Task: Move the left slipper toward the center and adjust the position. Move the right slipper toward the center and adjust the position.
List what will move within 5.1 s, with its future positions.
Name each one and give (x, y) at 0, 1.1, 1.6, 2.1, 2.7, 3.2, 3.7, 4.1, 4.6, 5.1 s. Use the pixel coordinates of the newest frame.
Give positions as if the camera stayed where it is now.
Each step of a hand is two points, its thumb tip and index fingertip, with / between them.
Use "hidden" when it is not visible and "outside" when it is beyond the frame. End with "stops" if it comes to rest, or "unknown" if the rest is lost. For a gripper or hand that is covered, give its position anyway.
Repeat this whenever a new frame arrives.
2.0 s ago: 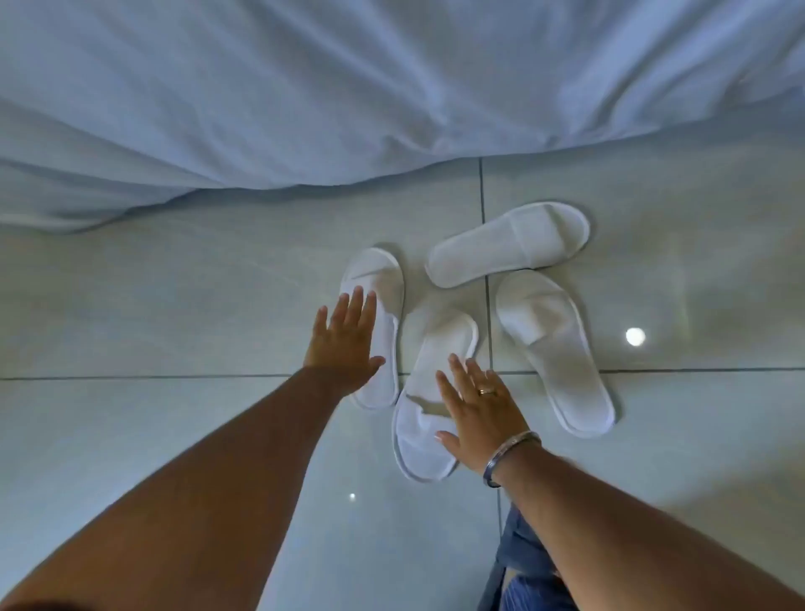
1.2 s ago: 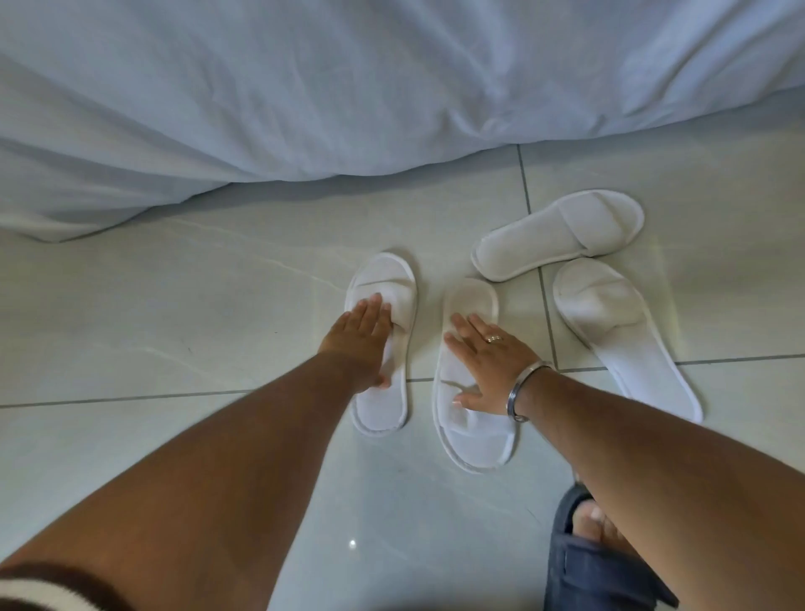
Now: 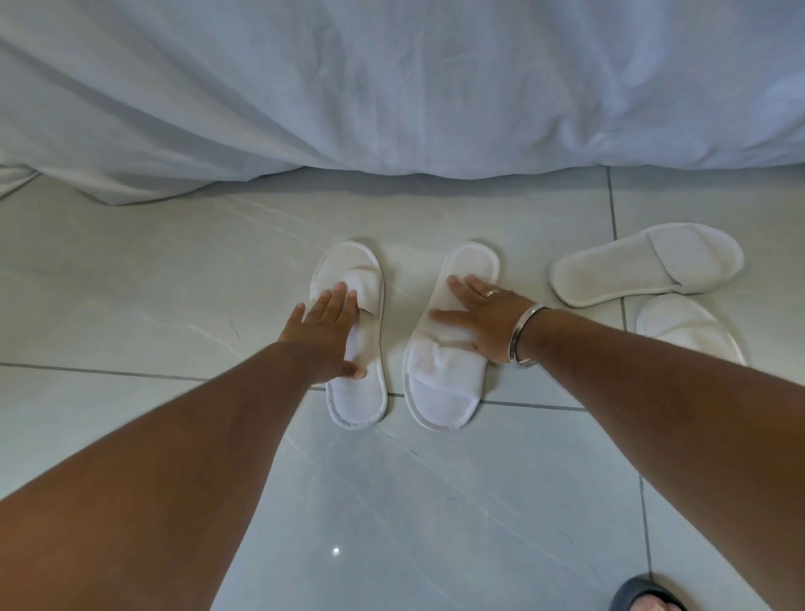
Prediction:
white slipper: (352, 334) (316, 286) (323, 279) (319, 283) (342, 264) (394, 235) (402, 284) (404, 350) (385, 329) (378, 324)
white slipper: (452, 335) (436, 340) (433, 345) (432, 357) (412, 363) (298, 369) (264, 337) (310, 327) (319, 327) (312, 325)
left hand: (364, 371)/(350, 287) (303, 331)/(282, 287) (332, 333)/(302, 285) (413, 424)/(425, 387) (384, 442)/(393, 396) (258, 445)/(274, 411) (246, 393)/(240, 373) (322, 380)/(305, 365) (320, 388)/(312, 318) (318, 386)/(302, 331)
right hand: (472, 336)/(430, 311) (432, 358)/(427, 308) (436, 352)/(432, 298) (336, 274)/(324, 244) (359, 256)/(349, 239) (425, 258)/(416, 230) (447, 320)/(435, 294) (404, 375)/(419, 323) (372, 385)/(378, 302) (366, 378)/(366, 297)

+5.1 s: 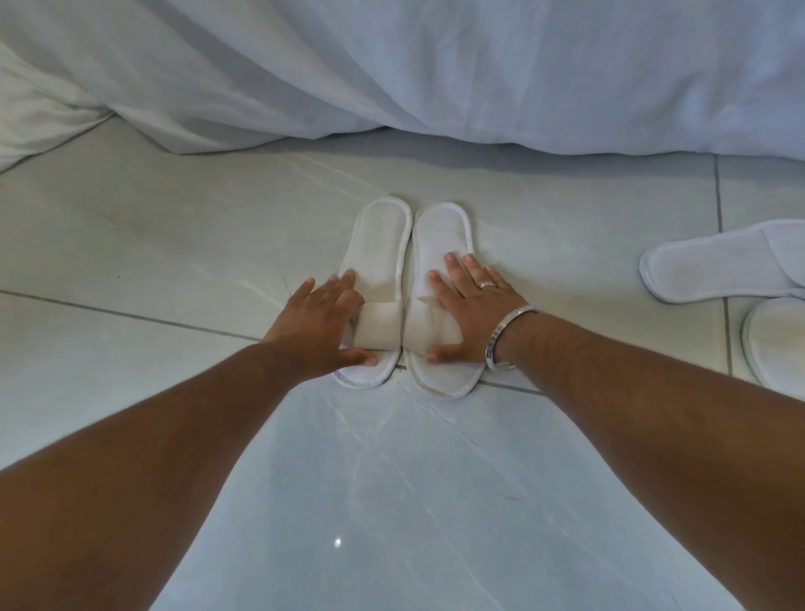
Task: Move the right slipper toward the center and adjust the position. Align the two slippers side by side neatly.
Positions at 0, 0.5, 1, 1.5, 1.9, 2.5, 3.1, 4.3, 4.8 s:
white slipper: (375, 291) (367, 270) stops
white slipper: (738, 261) (738, 261) (739, 257) outside outside outside outside outside outside
white slipper: (780, 350) (780, 350) outside outside outside outside outside outside outside
left hand: (373, 359)/(360, 299) (493, 369)/(445, 280) (736, 306)/(736, 257) outside outside outside outside outside outside
right hand: (427, 356)/(432, 270) (713, 399)/(704, 310) outside outside outside outside outside outside outside

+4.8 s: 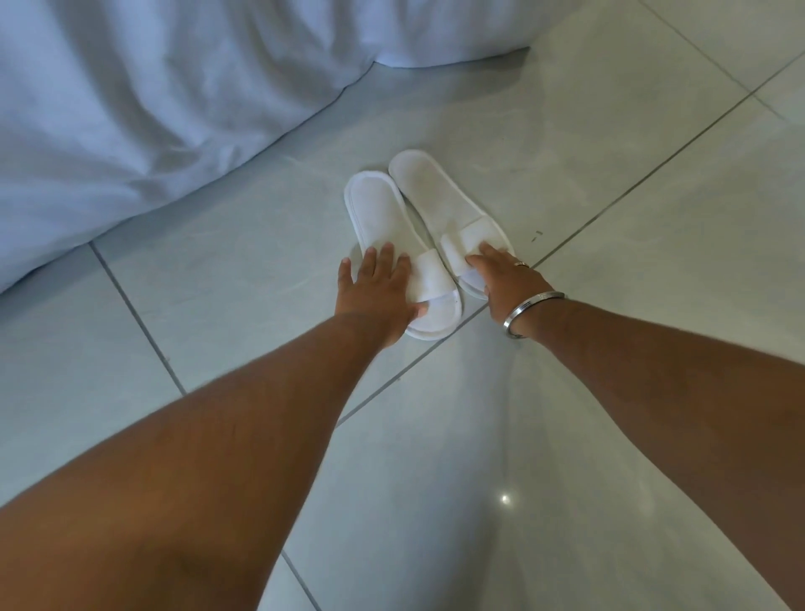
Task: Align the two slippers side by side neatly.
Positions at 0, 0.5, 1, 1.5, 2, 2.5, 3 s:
white slipper: (450, 222) (448, 229) (405, 255) hidden hidden hidden hidden
white slipper: (400, 254) (398, 264) (357, 287) hidden hidden hidden hidden
left hand: (422, 301)/(404, 250) (428, 309)/(403, 258) outside outside outside outside outside
right hand: (496, 291)/(472, 255) (505, 299)/(474, 262) (213, 437)/(172, 367) outside outside outside outside

